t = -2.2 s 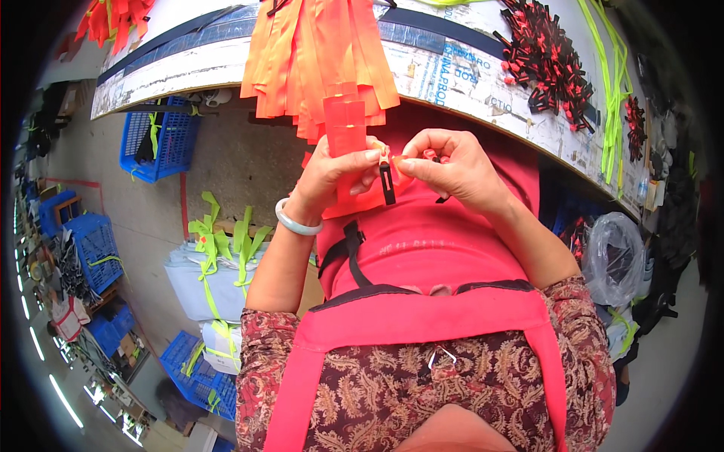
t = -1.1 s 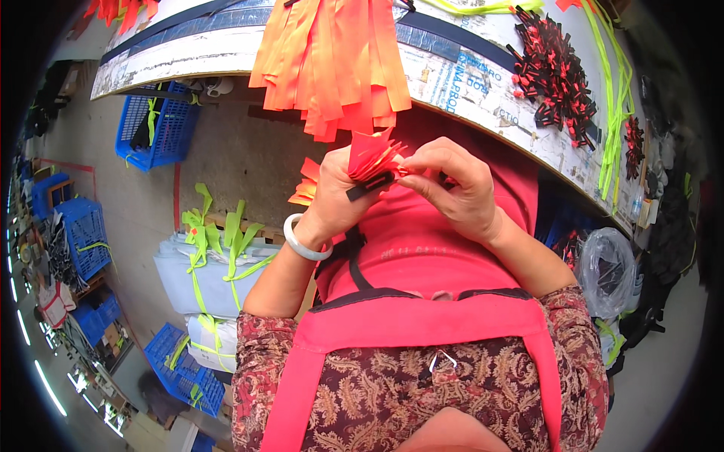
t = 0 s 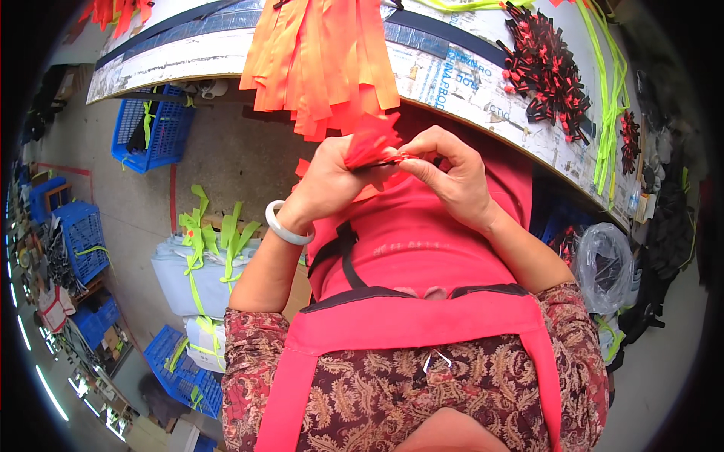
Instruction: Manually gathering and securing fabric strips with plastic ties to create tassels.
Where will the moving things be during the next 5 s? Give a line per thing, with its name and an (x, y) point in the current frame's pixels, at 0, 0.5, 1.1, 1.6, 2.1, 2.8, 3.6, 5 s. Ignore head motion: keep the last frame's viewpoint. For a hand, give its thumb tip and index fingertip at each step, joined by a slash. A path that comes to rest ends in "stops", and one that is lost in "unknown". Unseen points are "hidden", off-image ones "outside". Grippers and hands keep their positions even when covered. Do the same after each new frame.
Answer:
bundle of orange zipper strips: (362, 156) (420, 150) (419, 148) (400, 127) (381, 104) (304, 144) (346, 130) (369, 147)
orange zipper strip: (390, 172) (453, 168) (449, 164) (453, 174) (413, 141) (352, 44) (365, 36) hidden
black zipper pull with red slider: (377, 165) (431, 126) (426, 113) (431, 118) (418, 152) hidden hidden hidden
orange zipper strip: hidden hidden hidden hidden hidden hidden (373, 151) (390, 158)
left hand: (391, 168)/(396, 158) (441, 129)/(449, 130) (439, 122)/(446, 126) (441, 127)/(441, 128) (424, 102)/(427, 102) (324, 125)/(328, 123) (378, 139)/(378, 130) (395, 149)/(400, 150)
right hand: (405, 166)/(404, 155) (457, 117)/(459, 125) (449, 107)/(454, 112) (454, 138)/(453, 137) (404, 169)/(400, 152) (355, 24)/(354, 25) (394, 131)/(390, 133) (425, 129)/(409, 141)

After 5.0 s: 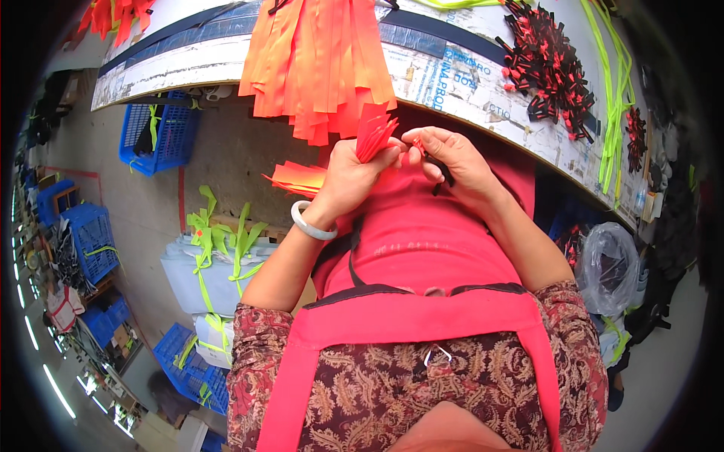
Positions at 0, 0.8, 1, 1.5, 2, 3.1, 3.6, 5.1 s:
bundle of orange zipper strips: (369, 149) (377, 152) (378, 151) (358, 145) (342, 146) (348, 149) (348, 145) (389, 147)
orange zipper strip: (390, 160) (395, 157) (393, 159) (385, 175) (377, 186) (378, 195) (377, 190) (413, 192)
black zipper pull with red slider: (428, 156) (423, 162) (422, 166) (417, 165) (397, 185) (397, 194) (398, 176) (431, 169)
left hand: (395, 151)/(400, 152) (400, 157)/(407, 159) (400, 158)/(405, 159) (390, 150)/(395, 144) (376, 153)/(383, 152) (378, 163)/(381, 164) (378, 154)/(384, 152) (420, 144)/(425, 149)
right hand: (424, 132)/(408, 143) (415, 137)/(412, 144) (411, 141)/(411, 146) (405, 147)/(397, 147) (402, 164)/(398, 163) (397, 169)/(399, 172) (397, 158)/(397, 158) (434, 143)/(434, 148)

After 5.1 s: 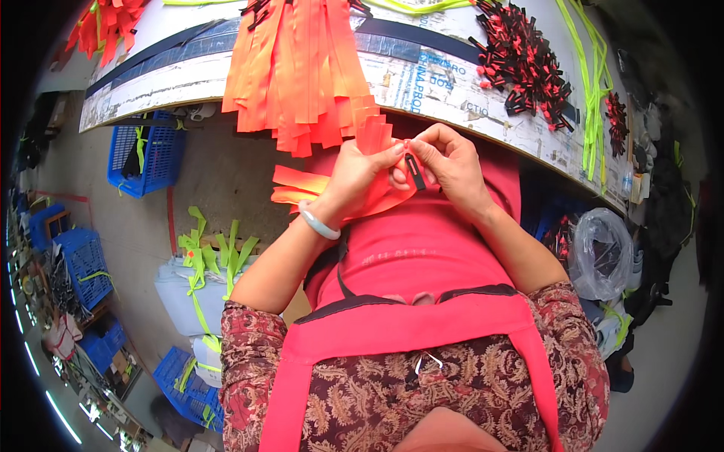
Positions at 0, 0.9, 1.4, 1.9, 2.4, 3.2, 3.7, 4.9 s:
bundle of orange zipper strips: (371, 153) (404, 151) (382, 133) (260, 133) (307, 154) (326, 147) (338, 171) (351, 160)
orange zipper strip: (398, 194) (438, 169) (415, 178) (346, 112) (340, 67) (340, 67) (340, 67) hidden
black zipper pull with red slider: (414, 171) (419, 132) (422, 164) (355, 135) (339, 25) stops
orange zipper strip: hidden hidden hidden hidden hidden (359, 140) (357, 155) (369, 189)
left hand: (402, 147)/(407, 152) (424, 122)/(433, 126) (424, 135)/(425, 134) (286, 111)/(293, 104) (340, 146)/(342, 141) (352, 135)/(355, 127) (368, 157)/(365, 150) (378, 162)/(379, 169)
right hand: (415, 145)/(415, 149) (439, 109)/(444, 113) (431, 140)/(431, 141) (346, 108)/(360, 113) (343, 115)/(336, 109) (375, 130)/(377, 133) (376, 151)/(376, 155) (413, 121)/(391, 131)

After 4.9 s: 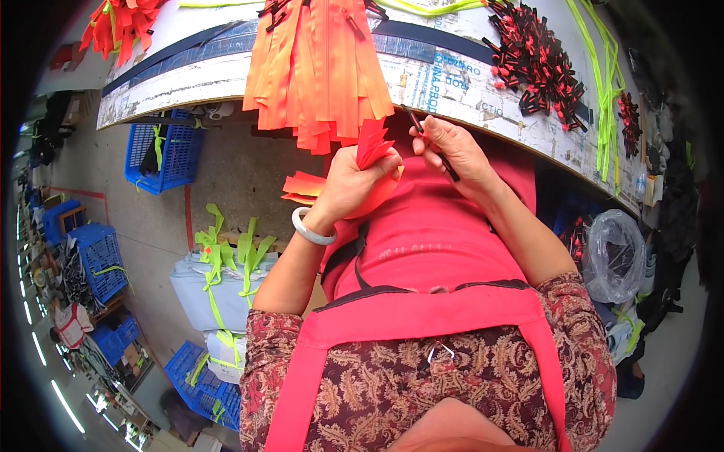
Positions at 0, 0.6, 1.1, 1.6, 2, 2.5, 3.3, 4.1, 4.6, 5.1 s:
bundle of orange zipper strips: (369, 158) (356, 154) (362, 159) (369, 163) (364, 162) (341, 150) (348, 153) (355, 166) (362, 170) (367, 168)
orange zipper strip: (387, 186) (379, 180) (383, 184) (386, 178) (383, 184) (378, 173) (380, 191) (383, 168) (384, 175) (385, 179)
black zipper pull with red slider: (417, 125) (421, 140) (421, 178) (413, 168) (408, 173) (387, 183) (393, 193) (396, 180) (396, 186) (397, 190)
left hand: (395, 160)/(396, 167) (383, 151)/(387, 155) (387, 160)/(393, 157) (393, 165)/(398, 163) (391, 163)/(395, 160) (375, 153)/(379, 148) (378, 166)/(384, 162) (389, 168)/(389, 159) (394, 172)/(395, 166) (394, 173)/(396, 169)
right hand: (429, 120)/(408, 130) (428, 130)/(422, 130) (406, 150)/(402, 151) (406, 151)/(401, 154) (404, 154)/(405, 161) (407, 150)/(400, 152) (398, 170)/(399, 173) (394, 172)/(395, 157) (392, 174)/(396, 161) (394, 175)/(397, 163)

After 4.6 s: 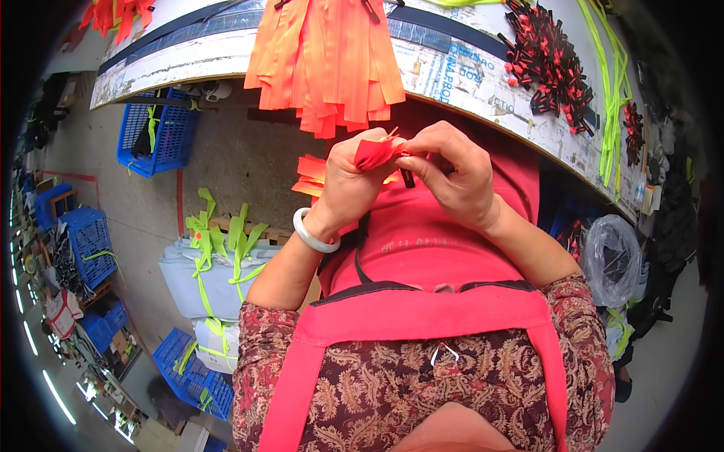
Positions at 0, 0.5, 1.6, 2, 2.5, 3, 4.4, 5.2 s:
bundle of orange zipper strips: (370, 157) (375, 156) (394, 130) (427, 147) (423, 126) (437, 127) (385, 133) (363, 134)
orange zipper strip: (394, 164) (394, 168) (419, 166) (453, 164) (455, 168) (463, 162) (409, 56) (409, 56)
black zipper pull with red slider: (407, 176) (408, 180) (429, 160) (455, 133) (452, 150) hidden (392, 6) (392, 6)
left hand: (404, 161)/(405, 155) (404, 162)/(405, 158) (428, 140)/(432, 138) (447, 118)/(455, 120) (455, 119)/(457, 120) (474, 137)/(475, 135) (416, 149)/(415, 149) (378, 123)/(397, 126)
right hand: (404, 163)/(409, 149) (405, 164)/(410, 151) (442, 135)/(440, 137) (461, 110)/(462, 115) (466, 117)/(463, 127) (427, 172)/(424, 161) (402, 123)/(399, 111) (426, 109)/(427, 105)

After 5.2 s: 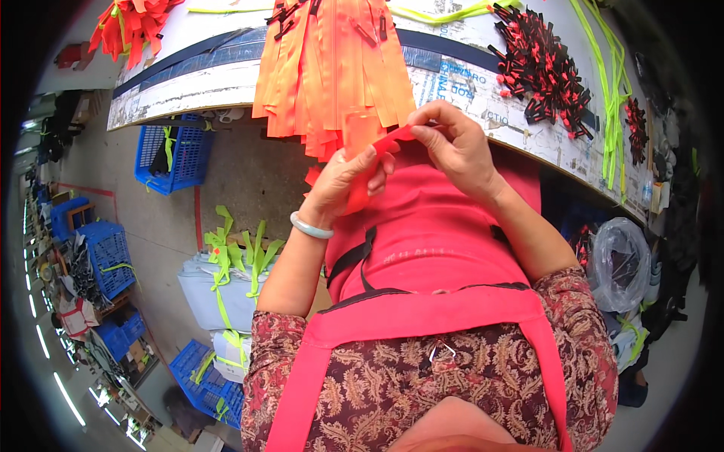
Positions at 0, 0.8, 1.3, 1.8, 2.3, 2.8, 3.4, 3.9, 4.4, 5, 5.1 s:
bundle of orange zipper strips: (360, 158) (352, 156) (387, 194) (370, 166) (386, 169) (387, 169) (382, 163) (351, 155) (354, 160) (361, 163) (363, 165)
orange zipper strip: (387, 145) (385, 175) (411, 195) (387, 189) (401, 184) (400, 188) (397, 184) (379, 194) (380, 199) (379, 205) (380, 205)
black zipper pull with red slider: hidden hidden hidden (442, 188) (436, 184) (433, 190) (427, 190) (394, 188) (395, 200) (394, 207) (395, 208)
left hand: (373, 147)/(392, 148) (389, 160)/(391, 156) (408, 177)/(408, 175) (395, 162)/(398, 167) (410, 168)/(415, 176) (410, 170)/(416, 177) (403, 170)/(408, 168) (384, 159)/(391, 155) (387, 166)/(392, 166) (392, 179)/(394, 174) (392, 180)/(395, 175)
right hand: (415, 131)/(416, 127) (403, 159)/(404, 159) (405, 172)/(403, 181) (428, 163)/(416, 147) (425, 151)/(415, 156) (419, 159)/(415, 162) (417, 161)/(414, 159) (417, 156)/(409, 155) (408, 176)/(408, 182) (408, 186)/(410, 188) (409, 187)/(411, 188)

